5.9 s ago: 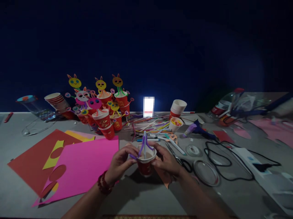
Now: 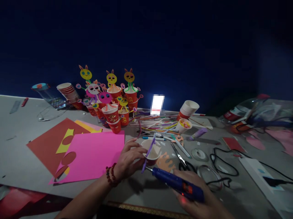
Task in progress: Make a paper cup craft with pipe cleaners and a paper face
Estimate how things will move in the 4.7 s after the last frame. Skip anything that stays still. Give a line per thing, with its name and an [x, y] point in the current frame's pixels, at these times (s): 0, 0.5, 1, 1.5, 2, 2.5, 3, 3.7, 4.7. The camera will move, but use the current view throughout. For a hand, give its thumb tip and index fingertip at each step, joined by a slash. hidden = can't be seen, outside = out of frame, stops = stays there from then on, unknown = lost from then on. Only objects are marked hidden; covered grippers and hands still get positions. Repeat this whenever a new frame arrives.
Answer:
red paper cup with purple pipe cleaners: [151, 153] [155, 161] [155, 162] [155, 161] [156, 159] [156, 163] [153, 159] [154, 162] [153, 173]
blue hot glue gun: hidden [185, 151] [176, 148] [177, 152] [180, 149] [182, 146] [230, 134] [210, 133] [213, 137]
left hand: [144, 158]/[145, 159] [146, 160]/[142, 155] [148, 160]/[143, 154] [147, 162]/[143, 156] [146, 157]/[143, 152] [144, 156]/[143, 153] [141, 152]/[139, 149] [143, 153]/[141, 151] [144, 158]/[142, 153]

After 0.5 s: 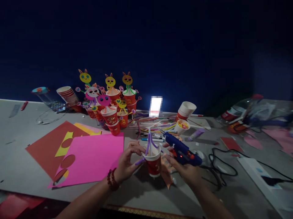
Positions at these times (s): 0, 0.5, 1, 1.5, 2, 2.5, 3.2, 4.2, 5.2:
red paper cup with purple pipe cleaners: [153, 162] [154, 163] [154, 162] [154, 160] [155, 164] [151, 161] [153, 164] [152, 174] [148, 172]
blue hot glue gun: [182, 151] [174, 148] [175, 152] [178, 149] [181, 147] [231, 134] [210, 134] [209, 137] [209, 137]
left hand: [144, 161]/[141, 156] [146, 161]/[141, 155] [146, 163]/[142, 158] [145, 158]/[142, 154] [143, 157]/[142, 154] [140, 153]/[138, 150] [142, 155]/[140, 152] [143, 160]/[141, 155] [144, 157]/[142, 154]
right hand: [167, 155]/[167, 152] [158, 156]/[158, 151] [157, 157]/[157, 156] unknown

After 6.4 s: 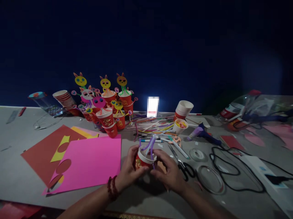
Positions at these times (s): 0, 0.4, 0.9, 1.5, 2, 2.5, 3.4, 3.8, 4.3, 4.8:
left hand: [147, 168]/[141, 147] [145, 165]/[140, 147] [145, 167]/[141, 147] [146, 168]/[141, 148] [146, 167]/[144, 149] [148, 167]/[145, 149] [150, 173]/[148, 152] [153, 179]/[148, 152] [150, 175]/[146, 152] [148, 170]/[143, 148]
right hand: [151, 170]/[150, 153] [151, 172]/[152, 159] [154, 170]/[152, 163] [155, 169]/[152, 165] [153, 168]/[153, 164] [155, 169]/[151, 161] [154, 173]/[153, 169] [153, 175]/[156, 173] [152, 176]/[156, 174] [153, 175]/[154, 175]

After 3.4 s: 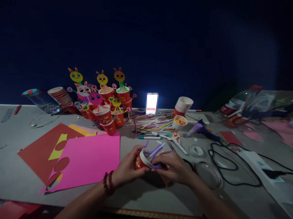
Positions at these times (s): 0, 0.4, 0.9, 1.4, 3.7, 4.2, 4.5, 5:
blue hot glue gun: [206, 131] [206, 131] [206, 131] [206, 131] [207, 129] [206, 128] [225, 122] [199, 168]
left hand: [149, 170]/[147, 149] [152, 176]/[146, 149] [149, 172]/[145, 149] [147, 167]/[141, 145] [145, 166]/[141, 147] [144, 165]/[140, 147] [144, 165]/[140, 146] [148, 169]/[142, 147]
right hand: [153, 170]/[152, 166] [152, 172]/[155, 169] [151, 173]/[155, 171] [152, 173]/[152, 172] [211, 131]/[211, 125] [204, 131]/[203, 128] [219, 124]/[217, 122] [201, 172]/[194, 159]

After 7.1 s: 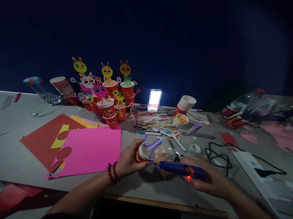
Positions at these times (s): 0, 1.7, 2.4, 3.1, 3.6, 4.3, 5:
blue hot glue gun: [182, 170] [206, 130] stops
left hand: [149, 163]/[144, 141] [148, 158]/[142, 139] [148, 161]/[142, 140] [147, 162]/[142, 142] [148, 164]/[144, 143] [149, 173]/[143, 143] [149, 173]/[144, 143]
right hand: [183, 176]/[186, 176] [211, 129]/[215, 130] [154, 161]/[151, 161] [152, 161]/[151, 157] [150, 164]/[152, 163] [151, 166]/[153, 166] [152, 167]/[153, 166]

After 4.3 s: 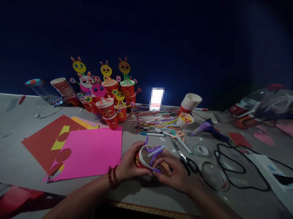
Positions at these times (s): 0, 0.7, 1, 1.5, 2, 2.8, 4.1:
left hand: [151, 178]/[145, 144] [152, 178]/[145, 145] [151, 173]/[145, 145] [152, 174]/[145, 145] [151, 171]/[144, 146] [151, 170]/[145, 146] [152, 173]/[145, 145]

